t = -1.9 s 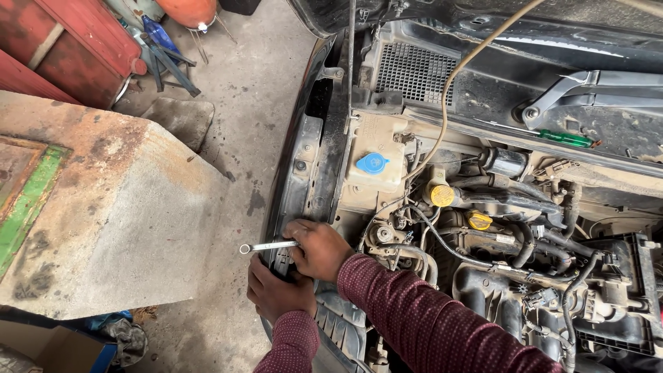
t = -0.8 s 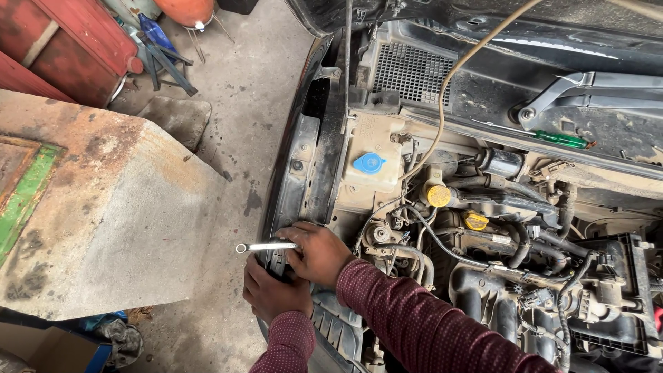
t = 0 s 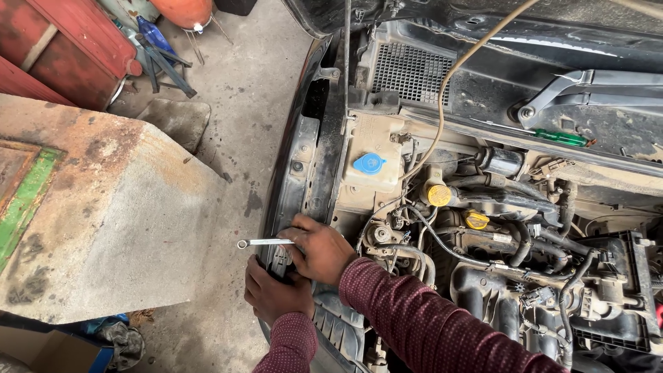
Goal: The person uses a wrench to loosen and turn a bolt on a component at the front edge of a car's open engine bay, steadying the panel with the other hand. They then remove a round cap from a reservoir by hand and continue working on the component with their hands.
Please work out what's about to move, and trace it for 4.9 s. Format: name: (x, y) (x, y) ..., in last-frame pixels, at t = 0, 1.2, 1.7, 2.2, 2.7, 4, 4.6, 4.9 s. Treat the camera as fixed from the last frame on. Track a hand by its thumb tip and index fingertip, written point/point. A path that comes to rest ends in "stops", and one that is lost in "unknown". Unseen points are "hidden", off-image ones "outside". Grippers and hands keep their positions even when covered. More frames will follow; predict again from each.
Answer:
right hand: (289, 251)/(283, 234) (281, 247)/(294, 230) (287, 251)/(284, 234) (281, 249)/(289, 240) (287, 249)/(282, 239) (281, 251)/(281, 243) (275, 255)/(277, 244) (270, 245)/(282, 240)

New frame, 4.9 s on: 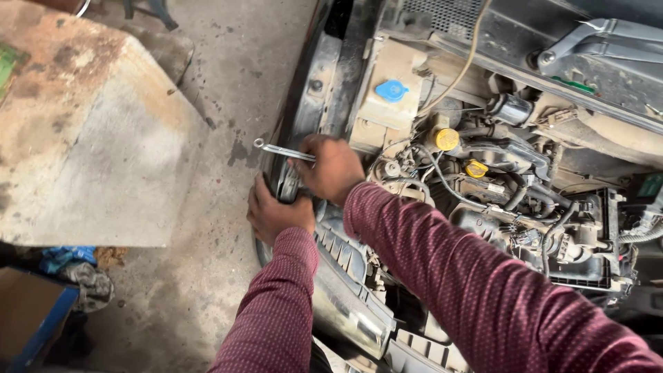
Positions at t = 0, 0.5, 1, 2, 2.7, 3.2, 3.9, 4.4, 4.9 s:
silver ring wrench: (298, 155) (300, 159) (344, 247) (401, 265) (328, 184) (307, 169) (315, 167) stops
left hand: (305, 197)/(258, 173) (305, 198)/(260, 172) (298, 202)/(257, 178) (311, 210)/(271, 188) (311, 205)/(264, 187) (315, 194)/(267, 188) (313, 202)/(268, 185) (315, 193)/(268, 184) (316, 190)/(268, 184)
right hand: (292, 161)/(304, 159) (303, 167)/(300, 156) (342, 258)/(345, 244) (401, 278)/(395, 274) (324, 192)/(323, 179) (311, 175)/(311, 164) (312, 173)/(313, 160) (314, 171)/(314, 159) (308, 170)/(315, 165)

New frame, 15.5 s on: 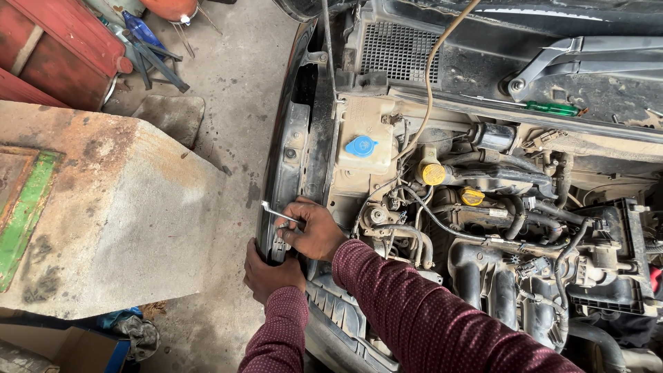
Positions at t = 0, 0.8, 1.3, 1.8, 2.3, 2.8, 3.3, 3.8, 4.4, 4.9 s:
silver ring wrench: (289, 218) (291, 217) (291, 217) (289, 217) (291, 218) (291, 219) (308, 237) (321, 257) (339, 284) (321, 272)
right hand: (281, 237)/(282, 231) (277, 234)/(285, 230) (280, 235)/(284, 229) (279, 238)/(283, 228) (280, 237)/(285, 229) (279, 239)/(289, 230) (301, 263)/(298, 236) (343, 260)/(346, 240) (322, 302)/(329, 289) (305, 293)/(313, 280)

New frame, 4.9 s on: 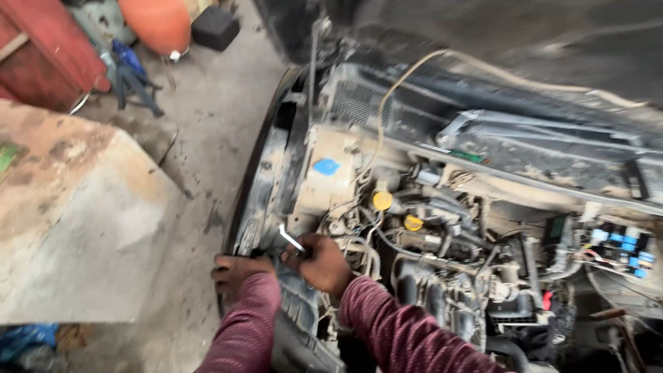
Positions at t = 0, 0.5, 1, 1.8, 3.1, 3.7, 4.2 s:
silver ring wrench: (296, 245) (268, 228) (258, 227) (252, 227) (257, 225) (258, 223) (263, 222)
left hand: (261, 261)/(222, 266) (261, 262)/(221, 262) (262, 262)/(220, 258) (259, 260)/(218, 256) (266, 254)/(225, 253) (275, 255)/(228, 253) (278, 264)/(227, 253)
right hand: (283, 259)/(288, 253) (266, 242)/(265, 230) (250, 236)/(248, 227) (249, 232)/(255, 227) (259, 230)/(260, 223) (261, 226)/(266, 220) (267, 226)/(268, 216)

